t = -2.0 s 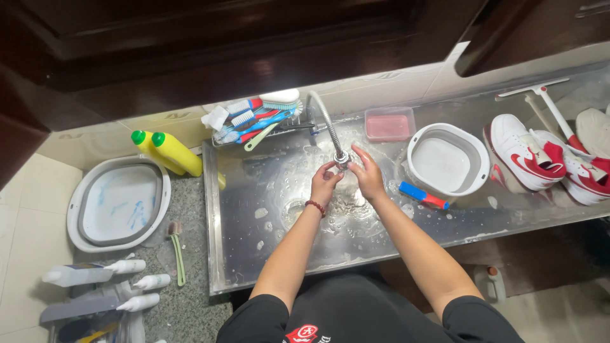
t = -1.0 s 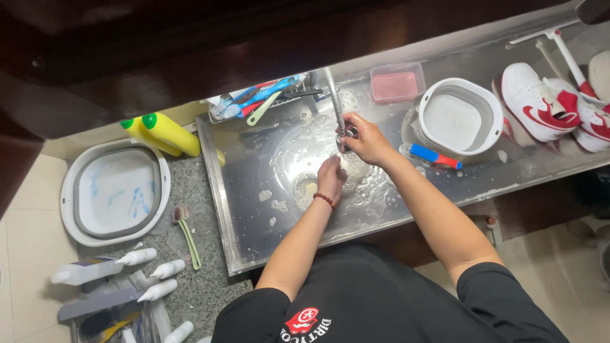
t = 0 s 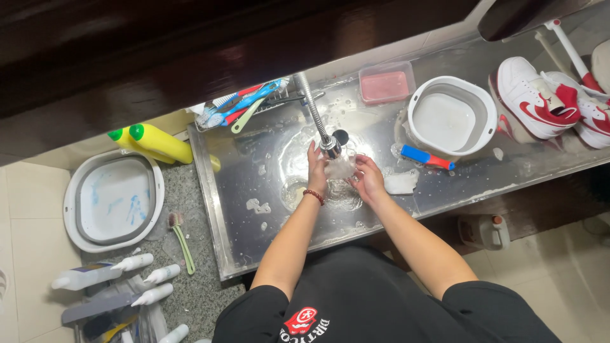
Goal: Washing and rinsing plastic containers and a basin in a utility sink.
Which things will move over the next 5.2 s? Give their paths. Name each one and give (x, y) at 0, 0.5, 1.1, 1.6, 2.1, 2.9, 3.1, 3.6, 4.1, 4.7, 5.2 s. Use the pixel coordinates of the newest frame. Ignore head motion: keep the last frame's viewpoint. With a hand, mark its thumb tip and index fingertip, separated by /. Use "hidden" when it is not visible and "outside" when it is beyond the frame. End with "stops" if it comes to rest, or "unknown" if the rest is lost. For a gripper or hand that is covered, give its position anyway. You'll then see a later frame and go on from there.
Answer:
clear plastic cup: (340, 170) (345, 172) (338, 173) (337, 174) (344, 173) (347, 175) (344, 167) (345, 165) (343, 170) (290, 157) (239, 152)
left hand: (321, 156)/(313, 140) (334, 161)/(328, 146) (327, 157)/(331, 150) (327, 153)/(336, 153) (335, 148)/(342, 153) (334, 162)/(330, 151) (330, 162)/(332, 162) (331, 165)/(327, 142) (324, 159)/(328, 154) (303, 152)/(303, 126) (229, 156)/(236, 166)
right hand: (357, 164)/(356, 156) (355, 167)/(352, 160) (328, 173)/(326, 172) (335, 169)/(329, 169) (349, 158)/(345, 165) (357, 150)/(341, 165) (351, 149)/(346, 150) (354, 170)/(353, 152) (359, 154)/(356, 162) (341, 155)/(333, 158) (324, 176)/(331, 177)

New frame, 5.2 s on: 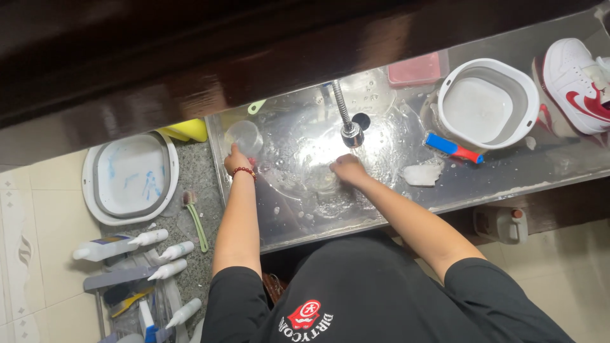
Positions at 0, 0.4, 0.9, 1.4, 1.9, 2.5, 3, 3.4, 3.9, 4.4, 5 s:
clear plastic cup: (244, 139) (243, 135) (250, 152) stops
clear plastic cup: (331, 186) (357, 139) (345, 159) (350, 166) (346, 165) (358, 164) (352, 167) (349, 160) (352, 161) (352, 161) (338, 162)
left hand: (234, 142)/(241, 152) (245, 148)/(241, 152) (326, 148)/(340, 145) (328, 145)/(345, 149) (331, 148)/(346, 152) (354, 150)/(349, 146) (345, 153)/(342, 143) (337, 143)/(337, 140) (349, 164)/(336, 136) (339, 152)/(337, 138) (329, 155)/(327, 145)
right hand: (331, 166)/(338, 168) (362, 137)/(364, 146) (357, 159)/(368, 161) (331, 165)/(331, 163) (343, 159)/(340, 146) (373, 139)/(365, 151) (356, 144)/(349, 144) (351, 157)/(355, 154) (371, 156)/(369, 157) (365, 157)/(364, 161) (356, 161)/(351, 166)

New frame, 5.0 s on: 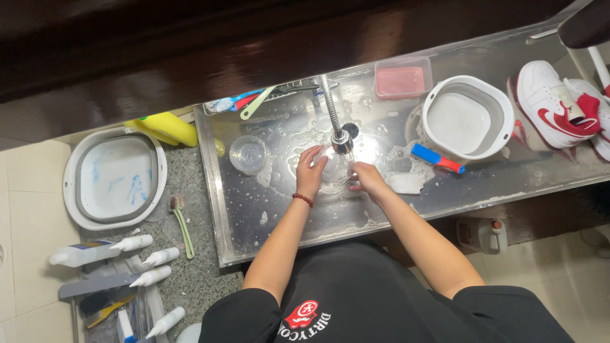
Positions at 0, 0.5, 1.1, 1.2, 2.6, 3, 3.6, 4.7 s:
clear plastic cup: (335, 166) (349, 166) (346, 166) (340, 168) (340, 163) (339, 159) (355, 159) (339, 165)
left hand: (326, 159)/(324, 148) (339, 162)/(342, 158) (323, 154)/(339, 152) (321, 153)/(335, 151) (323, 144)/(339, 148) (321, 151)/(339, 148) (350, 146)/(345, 138) (329, 152)/(330, 146)
right hand: (352, 165)/(347, 170) (353, 159)/(368, 143) (366, 159)/(363, 157) (360, 163)/(353, 163) (336, 142)/(326, 153) (342, 140)/(337, 142) (369, 143)/(351, 155) (346, 178)/(350, 171)

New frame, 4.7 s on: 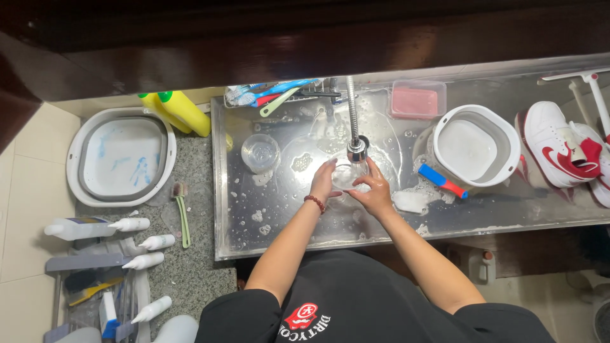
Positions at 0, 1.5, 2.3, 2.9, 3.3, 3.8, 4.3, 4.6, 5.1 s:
clear plastic cup: (345, 177) (343, 171) (360, 175) (353, 177) (347, 175) (359, 170) (346, 180) (347, 178) (342, 175)
left hand: (337, 163)/(338, 157) (330, 169)/(330, 154) (353, 167)/(355, 167) (336, 159)/(333, 152) (338, 174)/(336, 156) (345, 172)/(348, 159) (349, 196)/(336, 164) (343, 190)/(343, 161) (325, 159)/(337, 159)
right hand: (349, 191)/(355, 185) (347, 175)/(346, 165) (367, 148)/(364, 157) (366, 158)/(346, 170) (358, 170)/(352, 168) (363, 164)/(369, 154) (361, 178)/(354, 180) (347, 174)/(342, 177) (361, 165)/(359, 158)

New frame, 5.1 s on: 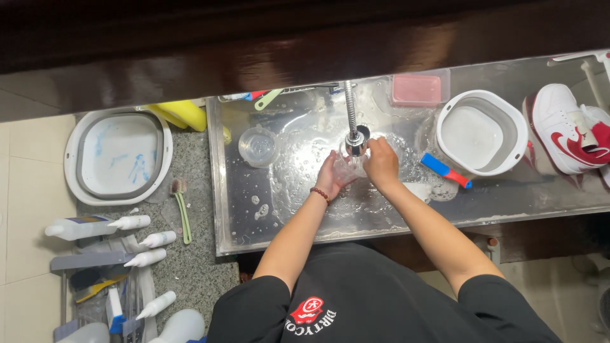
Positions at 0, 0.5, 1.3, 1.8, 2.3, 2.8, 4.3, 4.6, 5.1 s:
clear plastic cup: (350, 167) (351, 167) (356, 157) (346, 166) (360, 157) (364, 159) (356, 170) (348, 165) (292, 195)
left hand: (332, 151)/(344, 150) (340, 145)/(353, 150) (364, 149)/(359, 147) (336, 145)/(338, 146) (338, 104)/(339, 92) (346, 79)/(348, 74) (364, 191)/(343, 163) (352, 189)/(333, 146) (298, 214)/(281, 184)
right hand: (369, 157)/(367, 149) (343, 165)/(348, 161) (390, 149)/(382, 158) (363, 155)/(355, 159) (357, 166)/(366, 168) (386, 153)/(361, 170) (371, 178)/(365, 181) (406, 168)/(389, 169) (300, 175)/(294, 167)

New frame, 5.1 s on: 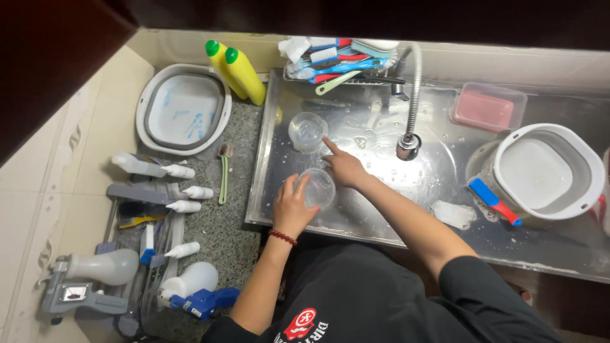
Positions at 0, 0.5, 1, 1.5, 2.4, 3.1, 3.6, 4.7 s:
clear plastic cup: (308, 131) (336, 114) (359, 141) (322, 166) (263, 184) stops
clear plastic cup: (315, 189) (287, 188) (300, 168) (297, 167) (265, 195) (262, 202) (249, 197) (228, 211)
flexible chrome faucet with spray head: (408, 145) (408, 145) (408, 145) (408, 145) (408, 145) (408, 145) (408, 145) (304, 99)
small faucet valve handle: (398, 92) (398, 92) (398, 92) (398, 92) (384, 92) (389, 91) (375, 88) (375, 88)
left hand: (317, 208)/(308, 175) (292, 207)/(272, 177) (302, 187)/(284, 153) (285, 181)/(297, 167) (251, 213)/(264, 190) (252, 223)/(262, 198) (240, 217)/(249, 192) (220, 235)/(232, 207)
right hand: (327, 171)/(324, 162) (354, 127)/(350, 127) (388, 156)/(382, 156) (342, 187)/(339, 185) (384, 97)/(391, 90) (391, 96)/(392, 91) (414, 136)/(409, 122) (300, 100)/(313, 94)

